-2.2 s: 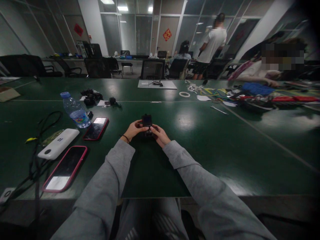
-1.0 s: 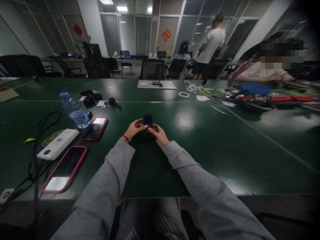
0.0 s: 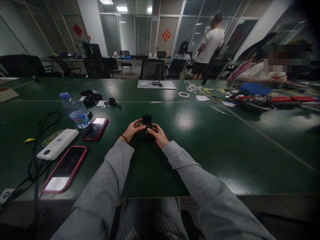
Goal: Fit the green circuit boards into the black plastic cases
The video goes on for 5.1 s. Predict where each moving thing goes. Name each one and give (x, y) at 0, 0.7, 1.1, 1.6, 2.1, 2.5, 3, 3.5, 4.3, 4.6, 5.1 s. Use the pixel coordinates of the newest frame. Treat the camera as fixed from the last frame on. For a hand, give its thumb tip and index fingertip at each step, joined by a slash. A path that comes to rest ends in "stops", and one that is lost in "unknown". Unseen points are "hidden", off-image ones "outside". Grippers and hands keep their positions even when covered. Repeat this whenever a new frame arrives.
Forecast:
green circuit board with small screen: (147, 125) (146, 124) (146, 122) (145, 120) (145, 124) (141, 127) (140, 126) (139, 126) (137, 125) (138, 125) (142, 126)
black plastic case: (147, 123) (146, 123) (150, 124) (146, 123) (148, 127) (144, 127) (143, 128) (140, 126) (137, 127) (137, 127) (141, 128)
left hand: (145, 126)/(143, 120) (147, 127)/(145, 121) (151, 125)/(149, 122) (139, 117)/(145, 120) (139, 118)/(146, 120) (137, 117)/(145, 120) (136, 117)/(146, 121) (129, 118)/(146, 121) (129, 118)/(142, 121) (128, 117)/(142, 121) (132, 116)/(148, 120)
right hand: (148, 129)/(150, 125) (147, 130)/(151, 124) (150, 130)/(153, 122) (148, 127)/(153, 122) (148, 132)/(150, 121) (144, 137)/(144, 125) (142, 136)/(145, 123) (141, 137)/(140, 125) (134, 141)/(140, 123) (136, 139)/(143, 122) (138, 137)/(145, 124)

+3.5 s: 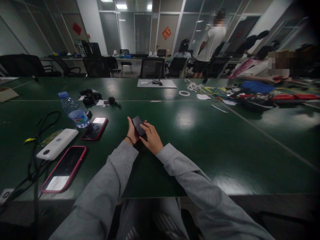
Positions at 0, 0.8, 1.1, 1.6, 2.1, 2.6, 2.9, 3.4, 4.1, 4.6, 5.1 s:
green circuit board with small screen: (138, 125) (137, 125) (137, 124) (141, 126) (135, 126) (135, 126) (134, 126) (140, 129) (150, 124) (136, 121) (138, 123)
black plastic case: (139, 126) (136, 127) (136, 126) (141, 128) (149, 121) (153, 124) (153, 124) (155, 125) (153, 125) (152, 124) (155, 121)
left hand: (129, 117)/(146, 120) (128, 118)/(142, 120) (128, 117)/(141, 121) (131, 116)/(147, 120) (124, 118)/(141, 116) (126, 116)/(141, 113) (127, 116)/(141, 113) (131, 115)/(147, 115) (149, 120)/(149, 119) (134, 117)/(137, 117) (136, 119)/(138, 120)
right hand: (141, 137)/(140, 125) (134, 141)/(139, 122) (135, 139)/(142, 121) (138, 137)/(144, 123) (147, 130)/(156, 117) (153, 128)/(157, 118) (153, 128)/(158, 119) (134, 138)/(142, 124) (147, 129)/(153, 119) (150, 126)/(156, 117) (156, 127)/(159, 118)

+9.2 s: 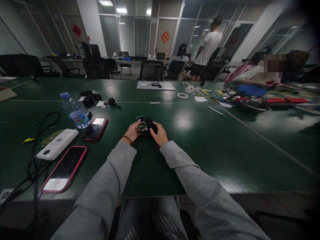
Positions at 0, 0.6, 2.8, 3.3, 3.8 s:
green circuit board with small screen: (142, 125) (141, 125) hidden (274, 160) (274, 160)

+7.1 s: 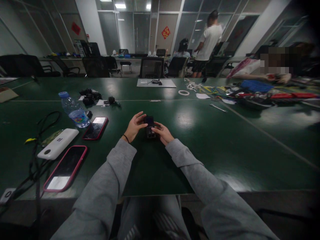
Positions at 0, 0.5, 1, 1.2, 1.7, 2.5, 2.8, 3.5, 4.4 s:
left hand: (147, 125)/(143, 112) (149, 128)/(145, 120) stops

